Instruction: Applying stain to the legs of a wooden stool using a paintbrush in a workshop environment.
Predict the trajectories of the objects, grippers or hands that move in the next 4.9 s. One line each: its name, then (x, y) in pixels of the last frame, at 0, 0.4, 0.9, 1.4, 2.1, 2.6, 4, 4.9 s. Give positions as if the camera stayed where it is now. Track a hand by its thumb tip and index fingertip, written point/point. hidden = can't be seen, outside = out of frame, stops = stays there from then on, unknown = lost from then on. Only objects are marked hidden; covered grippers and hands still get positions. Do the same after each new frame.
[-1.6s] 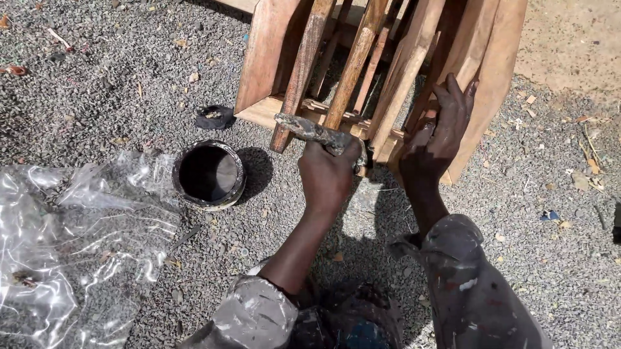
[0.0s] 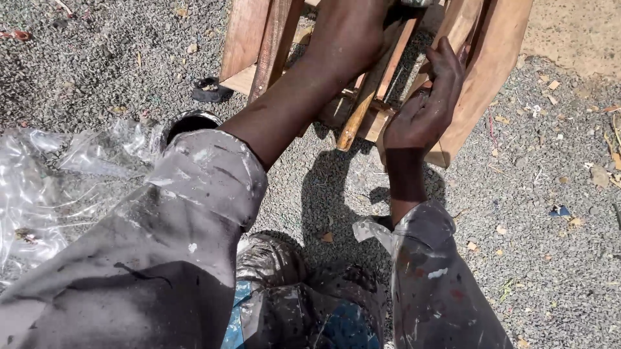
paint-crusted paintbrush: hidden (199, 185) (203, 141) (100, 179) outside outside (416, 22) outside
right hand: (421, 113)/(426, 54) (434, 126)/(457, 111) (245, 201)/(242, 192) (303, 188)/(301, 179) outside outside outside outside

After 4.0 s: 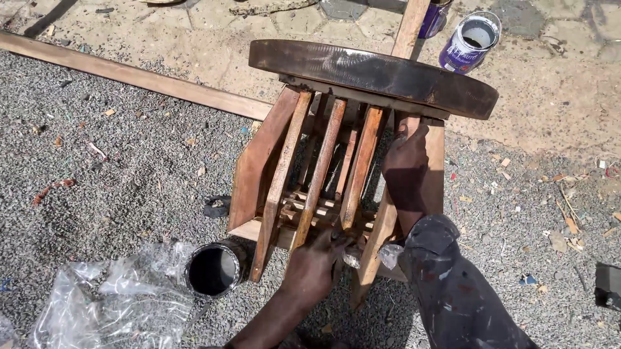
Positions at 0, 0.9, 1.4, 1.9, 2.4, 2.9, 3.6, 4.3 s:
paint-crusted paintbrush: (349, 254) (359, 143) (311, 288) (180, 291) (203, 270) (173, 291) (329, 138) (306, 219)
left hand: (344, 257)/(351, 246) (362, 157)/(357, 154) (299, 294)/(305, 288) (188, 285)/(183, 278) (206, 269)/(197, 262) (176, 284)/(190, 278) (344, 119)/(347, 120) (321, 218)/(320, 229)
right hand: (398, 133)/(411, 135) (398, 136)/(415, 132) (409, 127)/(437, 112) (232, 249)/(233, 241) (193, 310)/(184, 304) (349, 192)/(371, 178) (378, 159)/(401, 157) (390, 165)/(410, 156)

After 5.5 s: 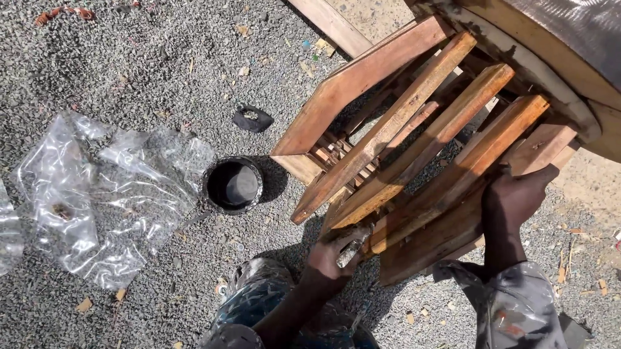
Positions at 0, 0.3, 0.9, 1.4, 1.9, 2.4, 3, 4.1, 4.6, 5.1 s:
paint-crusted paintbrush: (351, 249) (416, 202) (446, 139) (480, 129) (510, 89) (507, 116) (505, 129) (450, 155) (467, 225) (552, 165)
left hand: (356, 262)/(363, 230) (406, 200)/(403, 208) (450, 171)/(440, 169) (468, 148)/(469, 152) (522, 102)/(500, 117) (517, 121)/(511, 112) (524, 128)/(498, 118) (459, 176)/(456, 167) (453, 233)/(474, 217) (539, 144)/(531, 142)
right hand: (508, 168)/(543, 165) (504, 167)/(548, 166) (506, 163)/(536, 170) (506, 160)/(531, 171) (501, 167)/(516, 177) (500, 170)/(508, 186) (505, 170)/(534, 174) (510, 171)/(531, 173) (510, 170)/(546, 163) (477, 205)/(515, 194)

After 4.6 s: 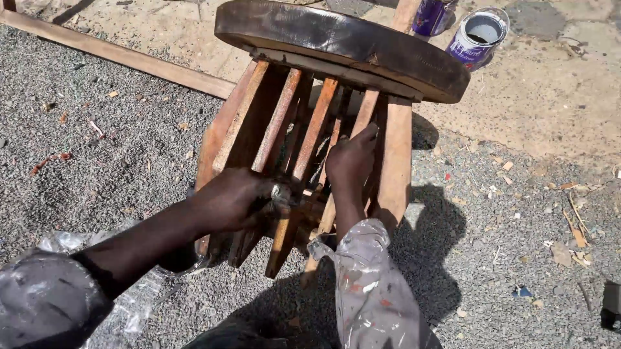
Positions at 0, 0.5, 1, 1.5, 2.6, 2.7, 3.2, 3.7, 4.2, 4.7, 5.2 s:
paint-crusted paintbrush: (281, 195) (371, 127) (352, 123) (364, 131) (307, 237) (296, 230) (259, 273) (326, 152) (259, 310) (250, 308) (133, 299)
left hand: (271, 205)/(283, 186) (340, 114)/(339, 116) (328, 126)/(323, 131) (329, 114)/(326, 115) (261, 226)/(269, 221) (259, 235)/(267, 227) (256, 275)/(264, 258) (283, 147)/(302, 138) (258, 289)/(263, 302) (226, 297)/(256, 284) (138, 291)/(151, 302)
right hand: (345, 144)/(371, 128) (334, 183)/(364, 163) (335, 181)/(367, 164) (336, 184)/(368, 169) (320, 212)/(354, 197) (321, 214)/(350, 199) (320, 232)/(351, 211) (321, 226)/(352, 211) (316, 227)/(352, 208) (320, 230)/(357, 212) (360, 263)/(364, 256)

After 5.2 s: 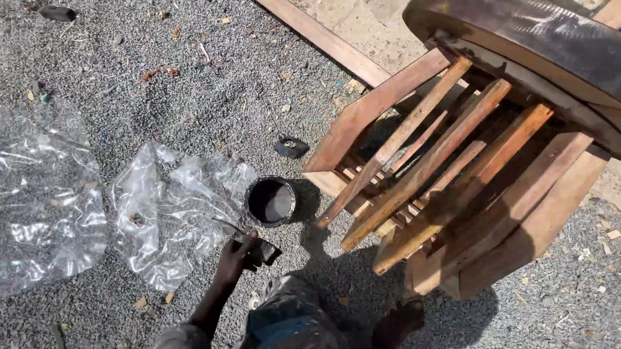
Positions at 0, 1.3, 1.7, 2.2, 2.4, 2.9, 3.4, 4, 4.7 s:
paint-crusted paintbrush: (247, 241) (211, 207) (354, 168) (447, 227) (470, 203) (444, 238) (477, 249) (440, 256) (457, 207)
left hand: (255, 237)/(259, 248) (217, 204)/(222, 206) (381, 187)/(375, 183) (446, 221)/(427, 220) (462, 181)/(450, 181) (444, 222)/(433, 223) (451, 231)/(441, 231) (427, 235)/(441, 232) (427, 216)/(440, 219)
right hand: (431, 273)/(436, 267) (361, 295)/(357, 297) (491, 271)/(497, 257) (460, 226)/(493, 226) (455, 231)/(485, 224) (467, 228)/(494, 223) (422, 225)/(422, 236) (451, 225)/(486, 219) (519, 287)/(506, 252)

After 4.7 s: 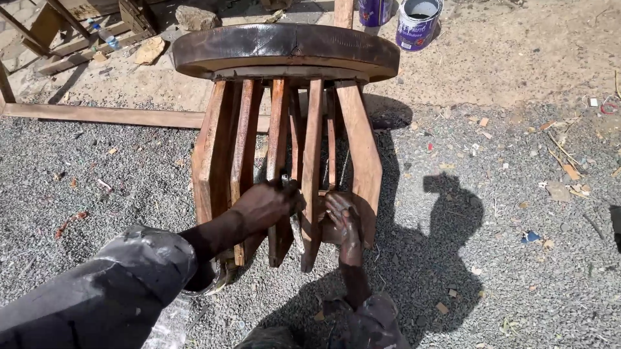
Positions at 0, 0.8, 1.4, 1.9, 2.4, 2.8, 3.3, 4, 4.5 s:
paint-crusted paintbrush: (288, 186) (303, 258) (290, 296) (306, 317) (282, 312) (263, 189) (275, 125) (309, 175) (302, 149)
left hand: (269, 207)/(285, 202) (297, 251)/(282, 250) (283, 280)/(287, 277) (271, 295)/(288, 286) (275, 305)/(276, 296) (252, 210)/(252, 186) (261, 149)/(267, 128) (280, 157)/(298, 160) (263, 149)/(282, 139)
right hand: (345, 214)/(334, 195) (294, 203)/(320, 182) (301, 204)/(319, 184) (306, 204)/(322, 183) (301, 199)/(319, 186) (306, 203)/(320, 191) (302, 164)/(324, 141) (300, 148)/(314, 130) (298, 167)/(315, 147)

